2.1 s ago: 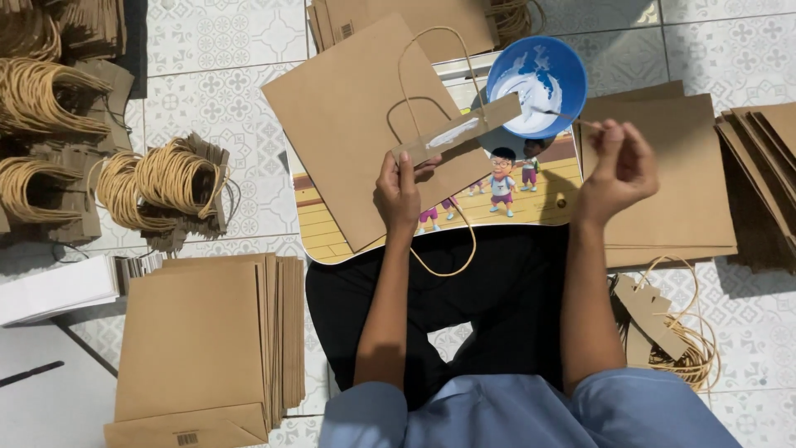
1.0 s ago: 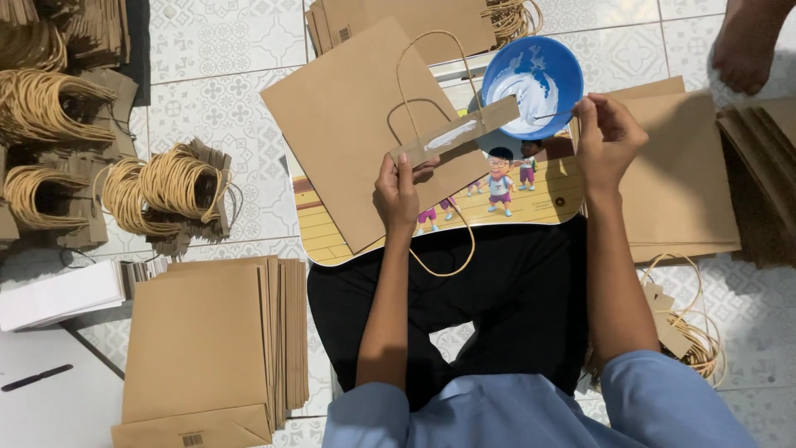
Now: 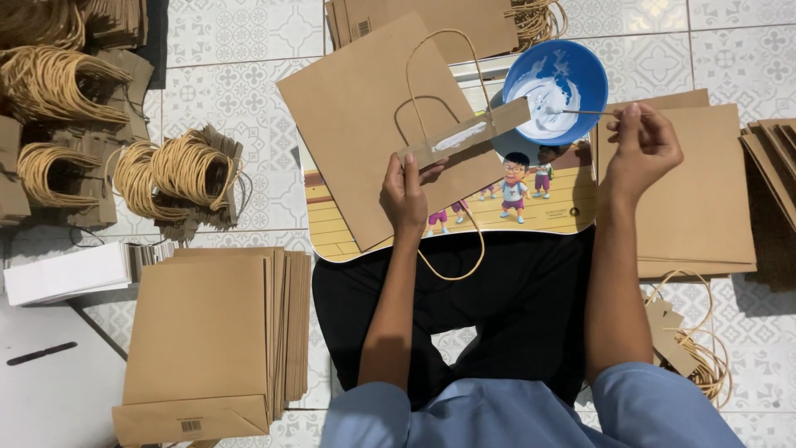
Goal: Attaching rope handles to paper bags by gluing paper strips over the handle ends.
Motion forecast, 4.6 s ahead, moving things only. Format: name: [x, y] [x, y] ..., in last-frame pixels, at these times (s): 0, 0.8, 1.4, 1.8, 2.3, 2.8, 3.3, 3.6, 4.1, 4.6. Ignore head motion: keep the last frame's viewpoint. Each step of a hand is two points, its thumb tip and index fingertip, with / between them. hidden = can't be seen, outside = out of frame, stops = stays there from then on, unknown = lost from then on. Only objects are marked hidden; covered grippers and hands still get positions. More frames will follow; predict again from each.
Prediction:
thin glue applicator stick: [585, 112] [524, 134] [539, 130] [518, 139] [512, 140] [482, 151] [464, 152] [458, 157] [476, 150] [468, 152]
left hand: [407, 155]/[425, 157] [410, 156]/[426, 158] [408, 158]/[425, 157] [406, 159]/[423, 155] [409, 158]/[424, 155] [418, 155]/[432, 167] stops
right hand: [632, 108]/[635, 106] [555, 136]/[564, 133] [574, 136]/[584, 132] [552, 141]/[560, 138] [546, 140]/[554, 137] [518, 151]/[525, 148] [491, 154]/[499, 154] [482, 156]/[489, 155] [507, 150]/[514, 148] [494, 150]/[501, 150]

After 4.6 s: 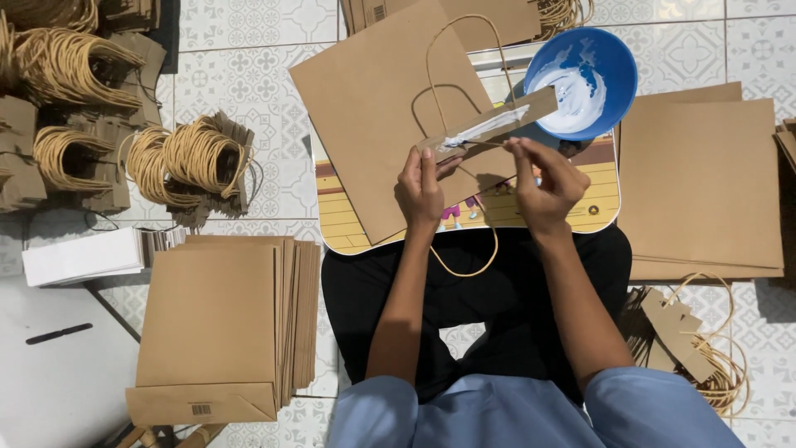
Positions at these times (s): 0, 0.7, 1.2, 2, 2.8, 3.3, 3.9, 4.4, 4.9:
thin glue applicator stick: [483, 143] [481, 148] [591, 111] [600, 122] [497, 147] [478, 148] [497, 144] [540, 132] [560, 118]
left hand: [430, 146]/[444, 164] [431, 144]/[446, 158] [429, 149]/[448, 152] [428, 149]/[446, 148] [429, 146]/[443, 154] [428, 144]/[444, 159] stops
right hand: [511, 141]/[517, 141] [518, 141]/[526, 137] [639, 116]/[653, 109] [639, 111]/[649, 100] [532, 140]/[543, 137] [504, 149]/[511, 148] [528, 146]/[536, 140] [575, 135]/[584, 133] [602, 124]/[611, 122]

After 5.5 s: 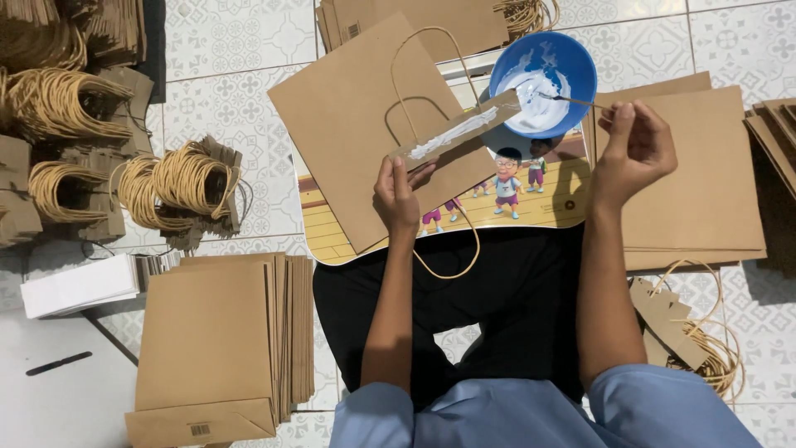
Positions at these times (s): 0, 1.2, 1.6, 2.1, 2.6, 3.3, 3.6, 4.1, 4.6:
brown paper bag: [376, 131] [371, 139] [377, 122] [379, 109] [385, 95] [396, 95] [399, 91] [403, 97] [406, 106]
rope handle with paper strip: [455, 131] [431, 259] [510, 213] [512, 218] [574, 216] [526, 223] [446, 231] [423, 221] [433, 226]
thin glue applicator stick: [576, 101] [588, 81] stops
left hand: [397, 160]/[416, 159] [358, 216]/[366, 203] [402, 241]/[401, 212] [391, 206]/[394, 192] [381, 191]/[383, 185] [375, 164]/[382, 155] [375, 166]/[383, 158] [378, 175]/[390, 170] [398, 182]/[407, 177]
right hand: [627, 107]/[631, 103] [518, 275]/[507, 269] [570, 262]/[562, 256] [578, 263]/[570, 257] [620, 276]/[609, 266] [544, 330]/[538, 325] [475, 317]/[465, 311] [448, 304]/[442, 301] [459, 312]/[453, 308]

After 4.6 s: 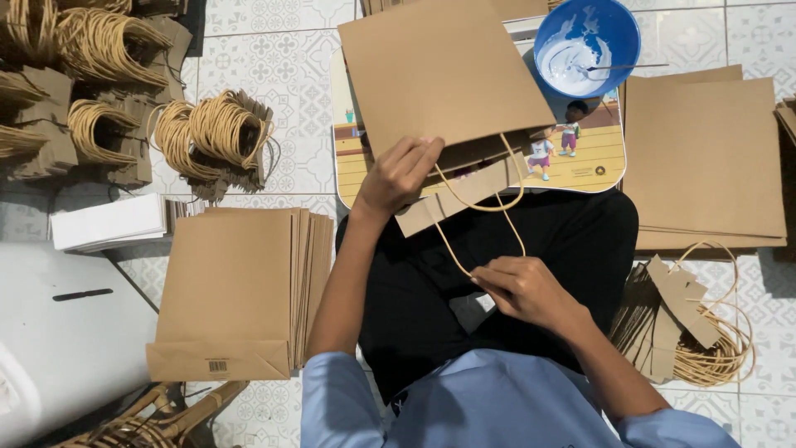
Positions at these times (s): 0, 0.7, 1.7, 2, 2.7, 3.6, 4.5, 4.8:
rope handle with paper strip: [460, 194] [466, 173] [473, 221] stops
left hand: [434, 144]/[443, 139] [428, 151]/[438, 144] [427, 159]/[432, 149] stops
right hand: [479, 278]/[473, 275] [472, 246]/[469, 245] [469, 229]/[475, 241] [467, 225]/[469, 235] [466, 230]/[461, 226] stops

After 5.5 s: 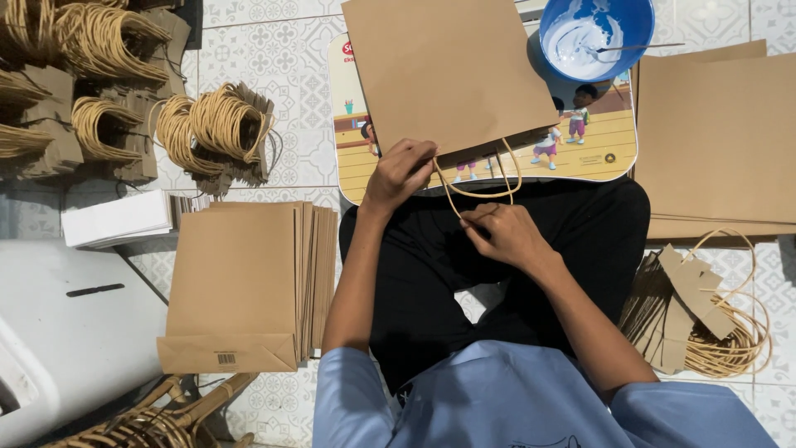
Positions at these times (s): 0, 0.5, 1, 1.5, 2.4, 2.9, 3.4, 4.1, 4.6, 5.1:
left hand: [430, 156]/[435, 148] [431, 159]/[438, 156] [431, 158]/[437, 157] [431, 158]/[437, 159] [433, 159]/[438, 160] [433, 159]/[439, 159] [434, 158]/[439, 158] [437, 162]/[443, 160] [436, 178]/[443, 175] [431, 182]/[445, 178]
right hand: [468, 227]/[465, 218] [484, 247]/[481, 232] [491, 235]/[491, 220] [497, 223]/[494, 223] [498, 223]/[497, 222] [499, 224]/[497, 225] [499, 224]/[497, 224] [498, 223]/[498, 223] [518, 219]/[522, 203] [498, 216]/[498, 214]

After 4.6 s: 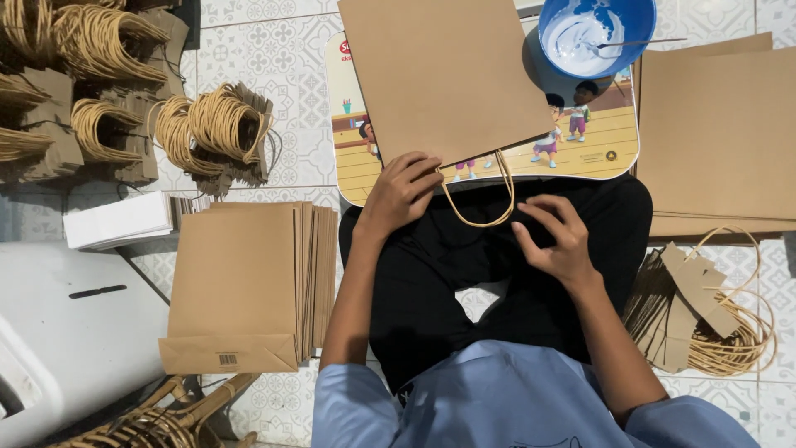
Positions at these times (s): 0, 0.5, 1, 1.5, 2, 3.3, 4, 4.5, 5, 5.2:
brown paper bag: [445, 75] [441, 74] [434, 77] [428, 72] [422, 71] [424, 65] [427, 70] [432, 65] stops
left hand: [435, 180]/[442, 177] [430, 184]/[444, 180] [435, 194]/[424, 163] [416, 181]/[421, 154] [413, 169]/[413, 149] [415, 168]/[419, 148] [425, 169]/[429, 150] [436, 167]/[447, 147] [438, 171]/[452, 146] [455, 163]/[475, 141]
right hand: [517, 221]/[521, 205] [497, 218]/[497, 216] [487, 225]/[481, 208] [454, 184]/[425, 150] [454, 176]/[430, 140] [451, 175]/[426, 144] [459, 177]/[449, 136] [467, 185]/[457, 138] [524, 188]/[500, 135] [516, 162]/[491, 129]

